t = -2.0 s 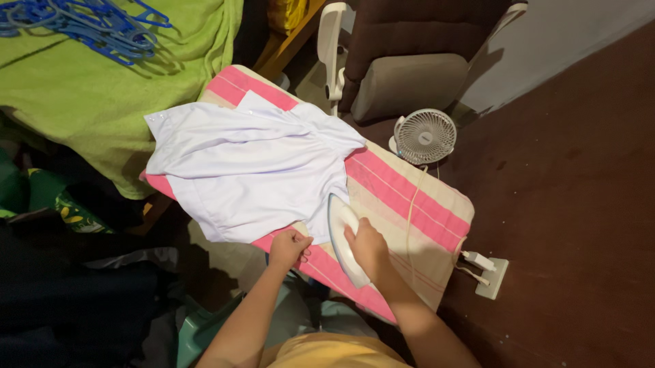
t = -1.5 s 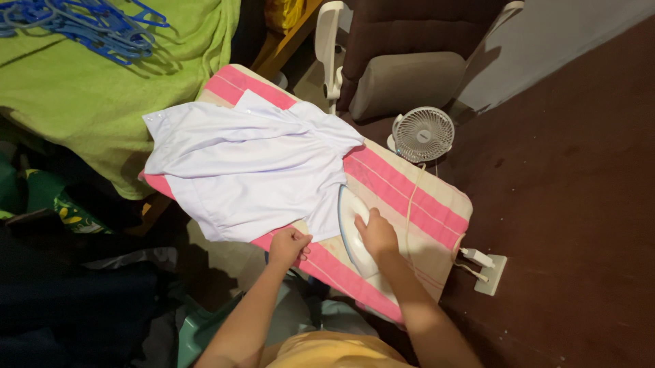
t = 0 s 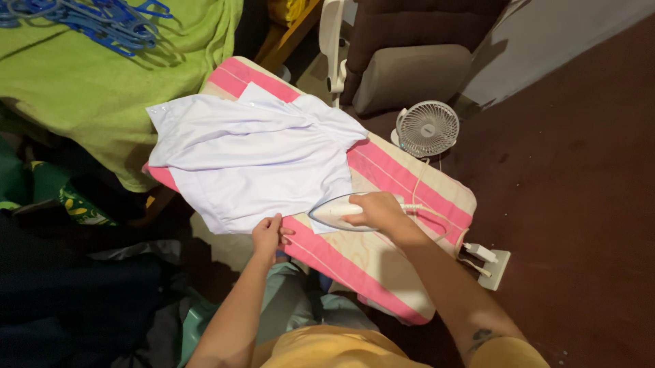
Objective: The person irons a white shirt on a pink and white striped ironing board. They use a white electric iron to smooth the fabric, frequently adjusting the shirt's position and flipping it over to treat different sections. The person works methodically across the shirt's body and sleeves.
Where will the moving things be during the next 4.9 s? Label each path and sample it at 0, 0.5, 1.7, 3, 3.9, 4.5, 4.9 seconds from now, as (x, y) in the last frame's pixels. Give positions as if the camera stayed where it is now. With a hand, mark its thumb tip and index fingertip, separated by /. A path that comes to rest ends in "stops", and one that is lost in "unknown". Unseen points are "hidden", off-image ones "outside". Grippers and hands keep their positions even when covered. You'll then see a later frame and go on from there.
white electric iron: (348, 213) (374, 227) (387, 220) (352, 197) (348, 196) (345, 204) (350, 200)
left hand: (279, 215)/(283, 223) (286, 218)/(286, 225) (338, 224)/(341, 213) (318, 243)/(326, 236) (314, 242)/(316, 235) stops
right hand: (345, 222)/(353, 209) (371, 228)/(382, 220) (389, 213)/(398, 211) (354, 185)/(365, 188) (348, 183)/(360, 187) (346, 190)/(358, 196) (350, 186)/(362, 189)

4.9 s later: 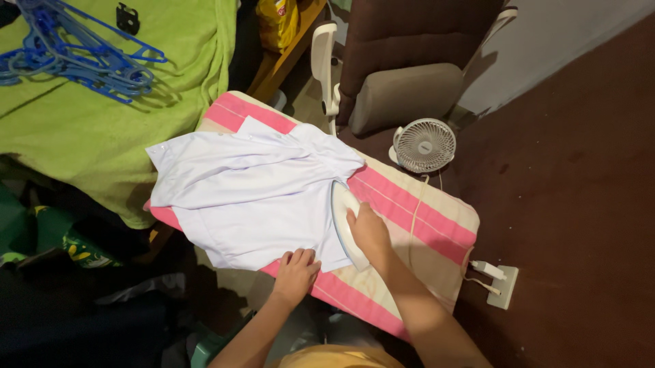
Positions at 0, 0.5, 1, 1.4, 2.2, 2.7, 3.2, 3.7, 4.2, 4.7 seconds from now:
white electric iron: (349, 224) (348, 218) (358, 224) (385, 228) (387, 215) (354, 209) stops
left hand: (316, 271)/(317, 265) (317, 272)/(317, 267) (317, 273)/(317, 269) (328, 274)/(325, 269) (332, 278)/(338, 271) (303, 250)/(302, 254) (318, 248)/(318, 253) (317, 258)/(317, 264) (317, 258)/(316, 266) (316, 260)/(315, 268)
right hand: (348, 210)/(361, 212) (347, 204)/(360, 206) (358, 210)/(371, 210) (393, 205)/(393, 214) (378, 223)/(386, 209) (356, 224)/(357, 209) (356, 221)/(361, 204) (353, 222)/(358, 205) (353, 216)/(357, 198) (351, 222)/(359, 207)

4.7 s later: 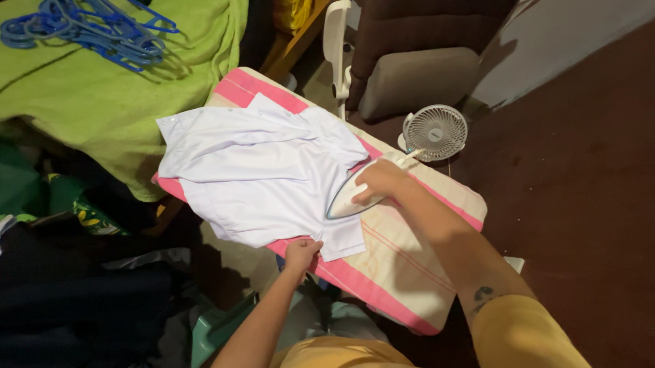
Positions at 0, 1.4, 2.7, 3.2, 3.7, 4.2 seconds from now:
white electric iron: (361, 188) (361, 190) (373, 192) (374, 190) (411, 206) (407, 228)
right hand: (358, 204)/(367, 191) (359, 201)/(364, 185) (369, 205)/(374, 190) (368, 199)/(377, 182) (415, 170)/(416, 193) (422, 200)/(416, 222)

